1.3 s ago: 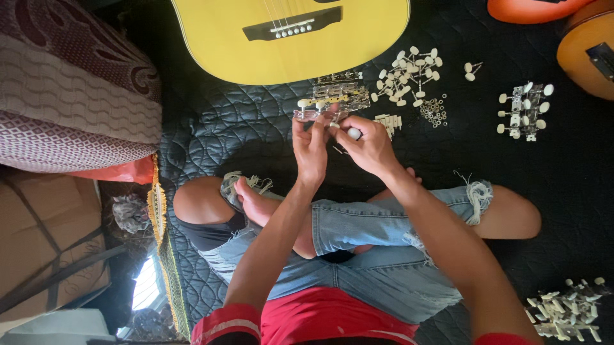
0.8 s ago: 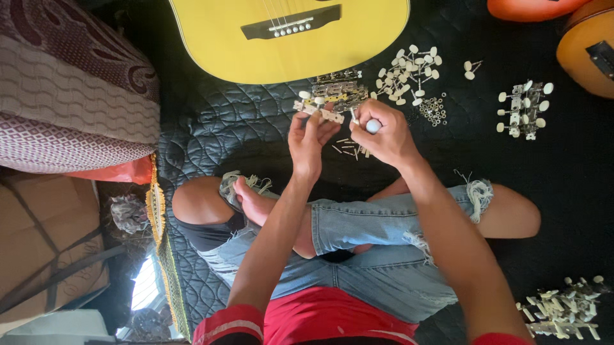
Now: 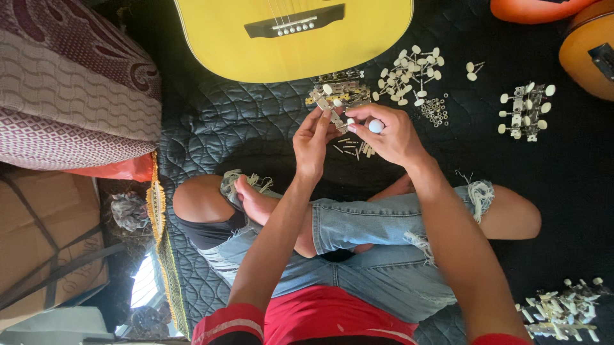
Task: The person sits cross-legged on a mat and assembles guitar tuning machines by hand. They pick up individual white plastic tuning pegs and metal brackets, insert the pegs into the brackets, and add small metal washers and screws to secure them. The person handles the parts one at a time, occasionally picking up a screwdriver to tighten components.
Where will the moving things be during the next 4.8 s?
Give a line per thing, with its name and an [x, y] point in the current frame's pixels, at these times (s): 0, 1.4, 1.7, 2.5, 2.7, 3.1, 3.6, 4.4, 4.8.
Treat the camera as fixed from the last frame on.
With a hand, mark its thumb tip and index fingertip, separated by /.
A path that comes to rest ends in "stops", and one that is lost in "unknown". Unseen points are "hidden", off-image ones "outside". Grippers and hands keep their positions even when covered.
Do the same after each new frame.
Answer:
metal tuner plate with white pegs: [329, 109] [331, 111] [333, 112] [332, 114] [334, 111] [334, 113] [331, 115] [303, 119] [313, 117]
stubby flag-pattern screwdriver: [375, 127] [368, 133] [367, 134] [370, 130] [371, 127] [372, 127] [371, 127] [413, 139] [416, 135]
left hand: [327, 113]/[326, 106] [334, 121]/[334, 114] [335, 122]/[336, 115] [334, 122]/[336, 118] [334, 122]/[338, 120] [336, 122]/[339, 116] [333, 124]/[336, 120] [307, 125]/[307, 123] [315, 126]/[313, 125]
right hand: [351, 126]/[346, 112] [349, 128]/[349, 119] [351, 127]/[349, 120] [349, 126]/[345, 115] [352, 125]/[349, 112] [353, 127]/[354, 119] [350, 129]/[351, 118] [400, 143]/[409, 137] [402, 141]/[410, 133]

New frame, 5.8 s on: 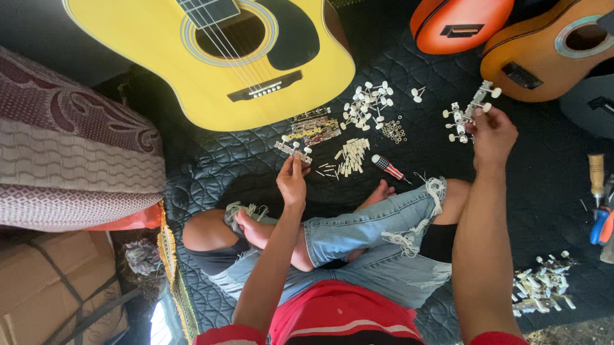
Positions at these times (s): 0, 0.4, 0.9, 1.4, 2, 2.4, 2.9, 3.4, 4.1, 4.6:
assembled three-peg tuner strip: [479, 100] [458, 108] [454, 113] [448, 114] [434, 127] stops
assembled three-peg tuner strip: [458, 123] [458, 123] [458, 123] [458, 123] [458, 123] [473, 110] [472, 111] [474, 116] [469, 113] [471, 112]
right hand: [477, 110]/[479, 106] [467, 114]/[465, 110] [465, 115]/[464, 111] [445, 124]/[450, 118] [454, 130]/[462, 122] [473, 118]/[481, 111] [471, 122]/[474, 98] [481, 106]/[471, 108] [476, 111]/[488, 104] [464, 116]/[480, 112]

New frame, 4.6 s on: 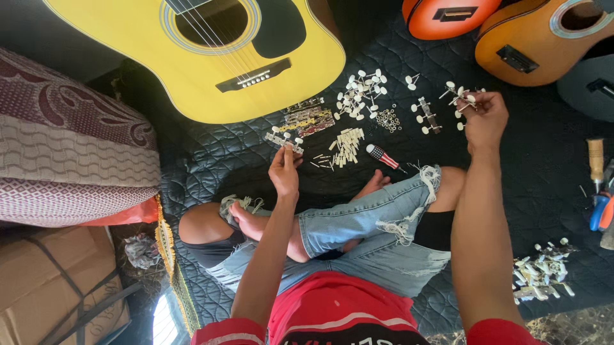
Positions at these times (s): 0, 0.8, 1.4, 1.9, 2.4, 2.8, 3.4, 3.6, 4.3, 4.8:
assembled three-peg tuner strip: [427, 115] [427, 115] [427, 115] [427, 115] [427, 110] [442, 99] [439, 103] stops
assembled three-peg tuner strip: [464, 98] [461, 99] [444, 106] [443, 108] [437, 106] [451, 95] [449, 101] stops
assembled three-peg tuner strip: [469, 100] [469, 100] [469, 100] [469, 100] [469, 100] [469, 100] [469, 107] [469, 107] [487, 114] [473, 111]
assembled three-peg tuner strip: [479, 102] [479, 102] [479, 102] [479, 102] [479, 102] [479, 102] [476, 106] [476, 106] [497, 115] [482, 110]
right hand: [457, 102]/[473, 98] [463, 106]/[478, 94] [445, 116]/[455, 108] [447, 117]/[447, 110] [430, 117]/[435, 111] [447, 106]/[448, 100] [466, 115]/[479, 107] [473, 114]/[479, 107] [506, 104]/[496, 117] [486, 115]/[485, 114]

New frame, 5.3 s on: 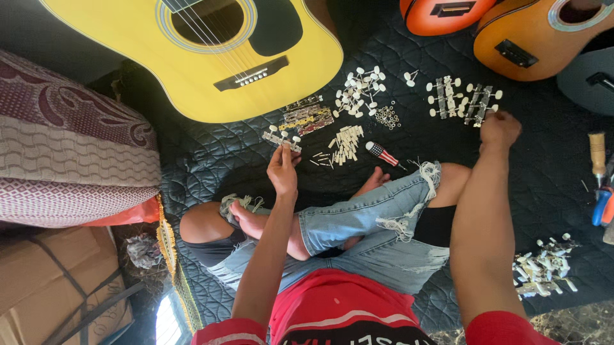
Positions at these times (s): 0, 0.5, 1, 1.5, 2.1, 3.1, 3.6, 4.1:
assembled three-peg tuner strip: [484, 105] [484, 97] [475, 102] [475, 102] [472, 99] [467, 100] stops
left hand: [287, 149]/[287, 142] [286, 149]/[288, 143] [287, 148]/[288, 143] [287, 149]/[286, 143] [286, 149]/[287, 142] [286, 160]/[287, 156] [287, 158]/[289, 152] [280, 155]/[284, 150]
right hand: [492, 111]/[496, 111] [476, 105]/[486, 103] [474, 100]/[477, 100] [475, 101]/[478, 100] [474, 100]/[482, 95] [376, 122]/[374, 117] [379, 125]/[379, 120] [350, 140]/[346, 135]

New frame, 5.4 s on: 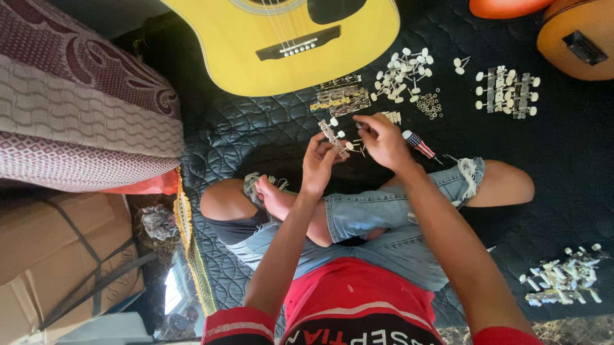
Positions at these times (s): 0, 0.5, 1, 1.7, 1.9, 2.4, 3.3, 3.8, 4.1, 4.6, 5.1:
metal tuner plate with white pegs: [334, 138] [340, 143] [347, 147] [349, 149] [350, 149] [351, 151] [352, 151] [352, 152] [352, 152] [340, 146] [332, 142]
left hand: [337, 147]/[330, 132] [332, 141]/[339, 138] [339, 144]/[343, 142] [344, 146]/[347, 143] [344, 145]/[346, 142] [345, 147]/[348, 144] [346, 148]/[350, 144] [348, 148]/[350, 145] [348, 147]/[348, 145] [335, 141]/[333, 135] [327, 138]/[325, 135]
right hand: [359, 133]/[355, 120] [368, 125]/[368, 118] [360, 136]/[359, 126] [354, 145]/[356, 135] [355, 143]/[357, 135] [355, 144]/[356, 135] [355, 145]/[355, 135] [356, 143]/[356, 133] [354, 144]/[355, 129] [359, 138]/[358, 126] [353, 139]/[353, 129]

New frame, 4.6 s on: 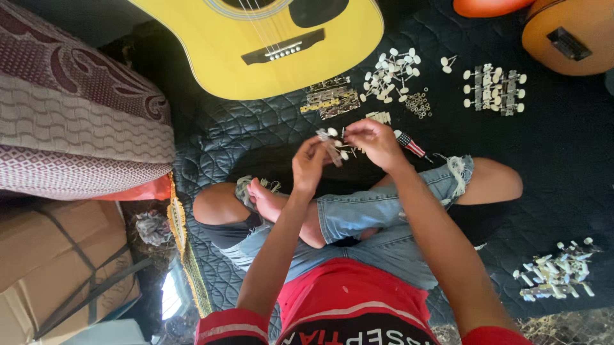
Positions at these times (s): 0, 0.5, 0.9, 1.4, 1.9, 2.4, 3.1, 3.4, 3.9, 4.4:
metal tuner plate with white pegs: [330, 148] [321, 144] [332, 146] [337, 150] [340, 151] [341, 153] [341, 154] [344, 154] [341, 151] [336, 148]
left hand: [325, 143]/[323, 137] [316, 140]/[315, 137] [327, 143]/[327, 138] [331, 145]/[330, 138] [334, 147]/[335, 140] [336, 148]/[335, 140] [336, 149]/[333, 140] [339, 151]/[337, 138] [335, 147]/[335, 136] [330, 145]/[332, 133]

